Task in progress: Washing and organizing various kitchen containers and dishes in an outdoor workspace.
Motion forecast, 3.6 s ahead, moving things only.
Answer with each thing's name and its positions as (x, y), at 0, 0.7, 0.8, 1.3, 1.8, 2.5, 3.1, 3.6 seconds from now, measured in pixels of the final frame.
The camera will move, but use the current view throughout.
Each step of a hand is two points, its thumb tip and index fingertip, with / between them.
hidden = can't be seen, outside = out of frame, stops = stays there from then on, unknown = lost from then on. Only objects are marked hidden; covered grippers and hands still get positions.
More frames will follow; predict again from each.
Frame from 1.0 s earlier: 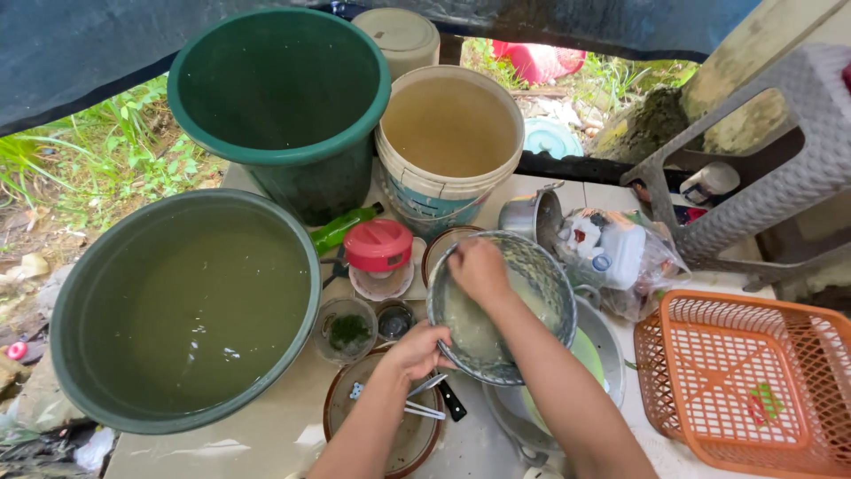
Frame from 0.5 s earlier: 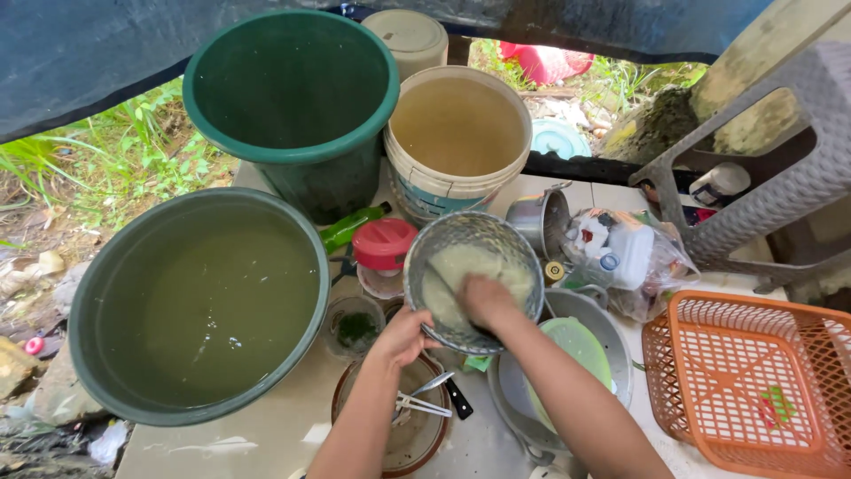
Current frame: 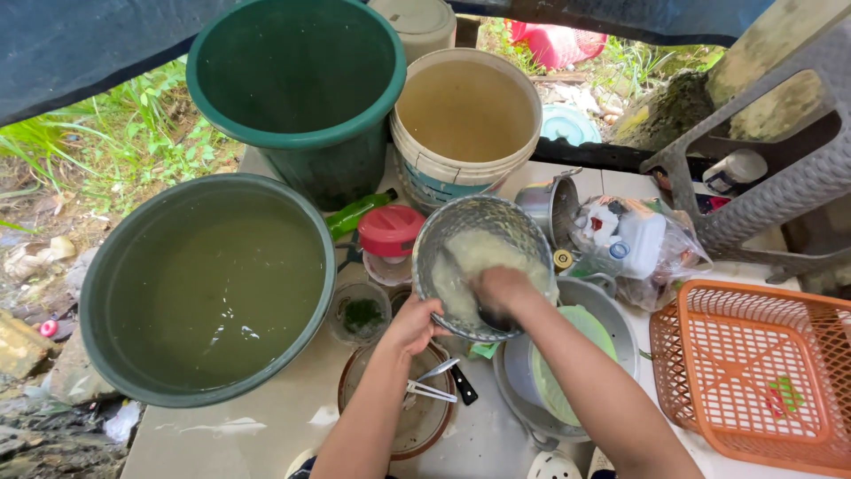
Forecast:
gray patterned mixing bowl: (484, 267) (478, 252) (476, 252) (468, 242) (467, 239) (483, 258) (476, 253) (457, 247)
metal spoon: (455, 265) (448, 265) (450, 278) (461, 270) (470, 264) (506, 221) (517, 215) (541, 213)
left hand: (442, 307)/(448, 285) (440, 296)/(448, 283) (438, 293)/(446, 280) (433, 291)/(436, 274) (434, 291)/(437, 275) (446, 303)/(454, 287) (433, 299)/(443, 284) (415, 289)/(411, 268)
right hand: (474, 280)/(482, 282) (453, 301)/(453, 299) (451, 306)/(453, 299) (445, 321)/(445, 299) (446, 318)/(443, 305) (481, 293)/(474, 266) (526, 278)/(516, 272) (531, 244)/(531, 229)

